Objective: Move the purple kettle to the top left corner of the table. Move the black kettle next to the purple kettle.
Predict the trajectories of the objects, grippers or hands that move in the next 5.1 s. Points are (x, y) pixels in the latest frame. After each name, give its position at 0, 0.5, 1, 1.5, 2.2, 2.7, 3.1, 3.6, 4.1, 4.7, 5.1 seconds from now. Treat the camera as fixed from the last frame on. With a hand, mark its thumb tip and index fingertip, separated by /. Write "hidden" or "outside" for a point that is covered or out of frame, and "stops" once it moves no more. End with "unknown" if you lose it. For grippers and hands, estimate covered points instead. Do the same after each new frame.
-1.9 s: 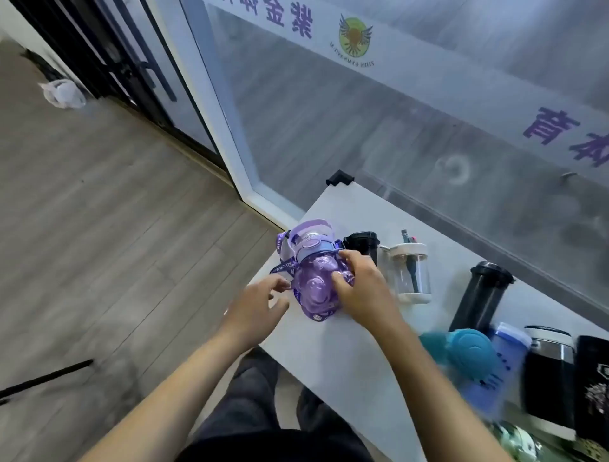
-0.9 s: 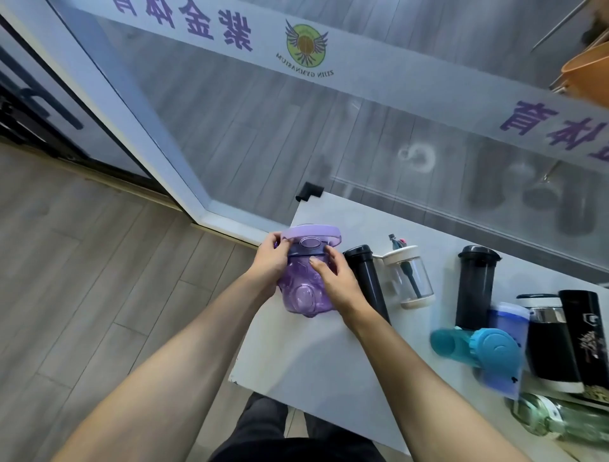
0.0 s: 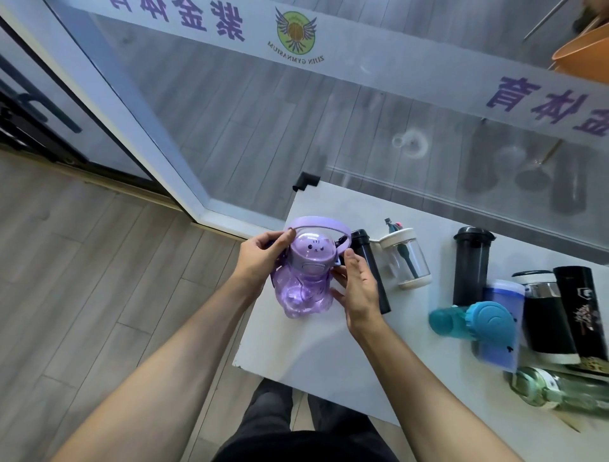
purple bear-shaped kettle: (307, 270) (299, 309) (296, 310) (294, 308) (326, 200) (328, 188) stops
black bottle with wrist strap: (370, 267) (370, 267) (370, 267) (370, 267) (370, 267) (370, 267) (370, 267) (370, 267) (367, 271) (368, 276) (383, 262)
left hand: (295, 233)/(293, 241) (282, 265)/(280, 278) (246, 285)/(254, 311) (267, 288)/(276, 294) (303, 180)/(316, 173) (308, 166)/(319, 162) (304, 168)/(305, 160) (320, 239)/(322, 222) (368, 255)/(343, 228) (372, 285)/(366, 240) (357, 286)/(352, 235)
right hand: (345, 251)/(336, 257) (334, 288)/(330, 293) (329, 284)/(317, 285) (321, 281)/(310, 294) (354, 184)/(344, 192) (361, 173)/(352, 173) (365, 174)/(366, 172) (369, 237)/(373, 222) (385, 266)/(390, 247) (359, 260)/(377, 229) (370, 266)/(389, 232)

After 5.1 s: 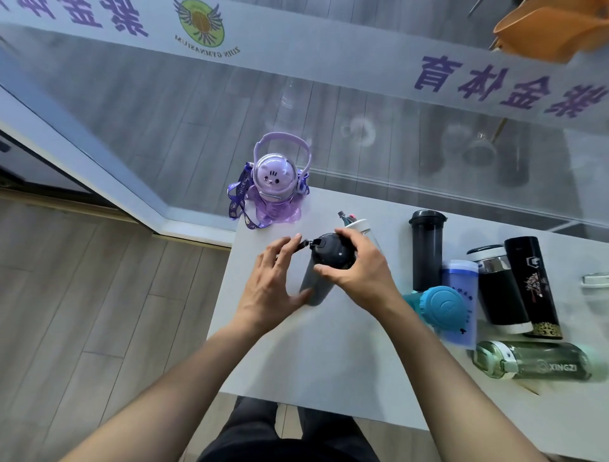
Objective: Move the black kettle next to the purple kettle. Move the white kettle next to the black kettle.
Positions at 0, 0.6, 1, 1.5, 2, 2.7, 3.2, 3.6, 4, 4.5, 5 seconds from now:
black bottle with wrist strap: (326, 264) (432, 213) (421, 205) (353, 193) (356, 193) (357, 197) (357, 197) (357, 197) (357, 197) (357, 197) (362, 195)
clear bottle with white lid and straw: (361, 231) (369, 256) (359, 261) (325, 282) (324, 284) (319, 290) (298, 309) (320, 297) (410, 264) (432, 227) (406, 210)
left hand: (309, 289)/(297, 237) (341, 246)/(373, 223) (329, 264)/(350, 231) (300, 303)/(309, 257) (299, 303)/(307, 257) (332, 312)/(316, 258) (282, 329)/(276, 294) (277, 329)/(279, 302) (339, 311)/(342, 290) (384, 274)/(384, 250) (369, 211)/(379, 163)
right hand: (316, 268)/(334, 230) (424, 217)/(460, 187) (413, 208)/(440, 178) (347, 200)/(363, 167) (349, 198)/(370, 165) (342, 305)/(343, 266) (288, 331)/(304, 279) (305, 322)/(329, 273) (392, 285)/(423, 239) (420, 243)/(438, 205) (401, 226)/(414, 193)

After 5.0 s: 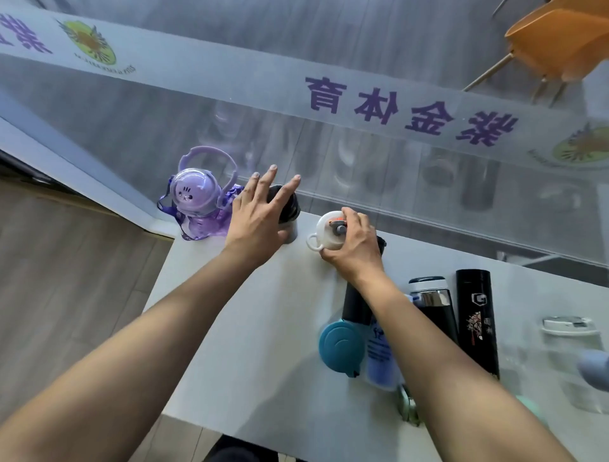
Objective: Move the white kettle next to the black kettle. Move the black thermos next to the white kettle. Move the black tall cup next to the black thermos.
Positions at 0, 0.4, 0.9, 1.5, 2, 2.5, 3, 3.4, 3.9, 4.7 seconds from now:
clear bottle with white lid and straw: (331, 232) (342, 231) stops
smoky black thermos: (360, 291) (360, 291) (361, 278) (376, 259) (413, 241) (411, 240) (413, 243) stops
tall black cup with gold pattern: (477, 322) (477, 322) (477, 322) (477, 322) (477, 322) (477, 322) (477, 322) (477, 322) (477, 322) (482, 309)
left hand: (283, 232)/(292, 183) (285, 229)/(293, 184) (343, 261)/(344, 205) (351, 254)/(342, 210) (348, 254)/(345, 213) (349, 253)/(344, 211) (344, 257)/(345, 209) (347, 276)/(350, 249) (415, 354)/(420, 324) (468, 359)/(468, 321)
right hand: (323, 249)/(344, 214) (326, 247)/(360, 209) (363, 255)/(388, 234) (382, 240)/(410, 221) (406, 254)/(435, 220) (402, 254)/(432, 220) (402, 258)/(443, 218) (439, 277)/(466, 252) (498, 375)/(517, 345) (487, 346)/(490, 316)

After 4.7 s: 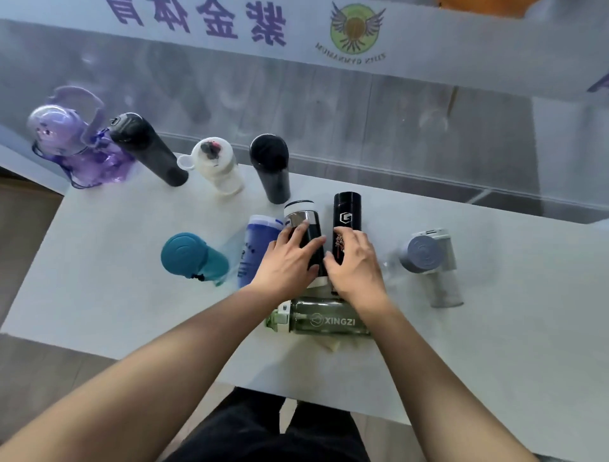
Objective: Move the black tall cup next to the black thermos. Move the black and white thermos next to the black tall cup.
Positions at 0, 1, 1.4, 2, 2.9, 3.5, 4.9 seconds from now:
tall black cup with gold pattern: (346, 227) (346, 219) (346, 176) (345, 169) stops
black and white thermos: (305, 233) (305, 233) (305, 233) (305, 233) (309, 246) (377, 204) (413, 191)
left hand: (319, 266)/(322, 233) (308, 284)/(316, 255) (309, 283)/(315, 256) (309, 283)/(317, 257) (272, 280)/(275, 251) (307, 258)/(313, 232) (422, 277)/(425, 249)
right hand: (329, 249)/(338, 225) (326, 200)/(358, 174) (326, 182)/(357, 155) (327, 178)/(358, 154) (294, 225)/(326, 206) (364, 218)/(396, 182) (408, 201)/(426, 162)

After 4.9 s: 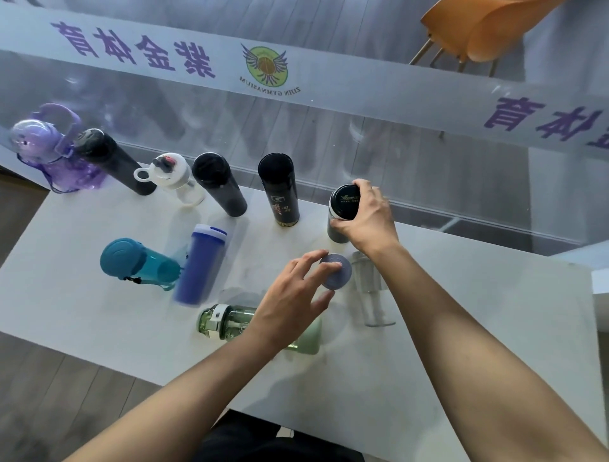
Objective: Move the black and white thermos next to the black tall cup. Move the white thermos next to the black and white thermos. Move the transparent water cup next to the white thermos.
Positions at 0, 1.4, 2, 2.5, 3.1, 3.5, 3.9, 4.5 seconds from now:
clear thermos with white lid: (372, 289) (411, 258) (405, 229) stops
transparent cup with gray cap: (333, 272) (335, 273) (334, 273) (334, 274) (330, 276) (331, 290) (352, 307) (447, 340)
green XINGZI bottle: (252, 327) (252, 327) (252, 327) (252, 327) (264, 331) (265, 324) (268, 329) (332, 332)
left hand: (330, 293)/(335, 267) (334, 293)/(334, 269) (332, 293)/(334, 269) (323, 293)/(335, 268) (254, 345)/(262, 301) (215, 331)/(253, 302) (230, 349)/(245, 311) (335, 355)/(350, 306)
right hand: (334, 220)/(355, 184) (394, 266)/(433, 244) (388, 245)/(424, 215) (385, 265)/(414, 229) (316, 288)/(343, 259) (319, 300)/(345, 277) (340, 313)/(370, 297) (426, 338)/(460, 327)

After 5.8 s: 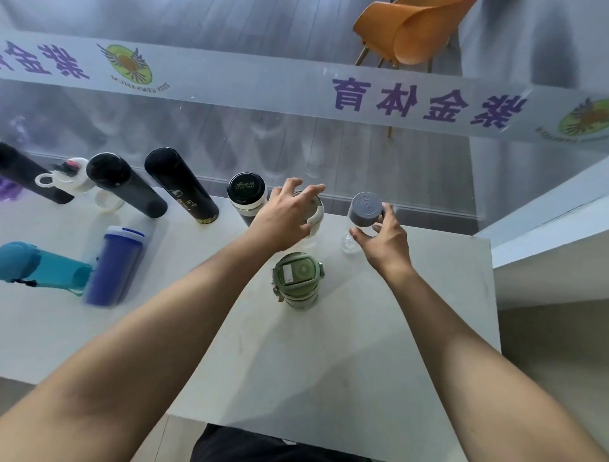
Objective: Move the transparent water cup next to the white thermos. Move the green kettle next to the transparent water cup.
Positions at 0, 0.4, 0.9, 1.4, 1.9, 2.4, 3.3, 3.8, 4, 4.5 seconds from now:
transparent cup with gray cap: (362, 217) (356, 206) (358, 205) (357, 208) (357, 208) (357, 208) (358, 214) (357, 213) (355, 207) (355, 207)
green XINGZI bottle: (298, 279) (298, 279) (298, 279) (298, 279) (305, 278) (401, 238) (413, 218) stops
left hand: (307, 228)/(318, 189) (302, 222)/(323, 193) (311, 220)/(322, 180) (282, 238)/(283, 218) (265, 299)/(268, 276) (301, 301)/(305, 279) (356, 215)/(371, 194) (357, 224)/(375, 191) (358, 230)/(371, 192) (269, 280)/(266, 239)
right hand: (351, 228)/(372, 207) (344, 223)/(366, 202) (346, 223)/(369, 202) (345, 271)/(354, 238) (291, 296)/(310, 250) (391, 238)/(425, 209) (403, 214)/(438, 186) (403, 219)/(447, 181) (419, 209)/(455, 178) (309, 266)/(320, 231)

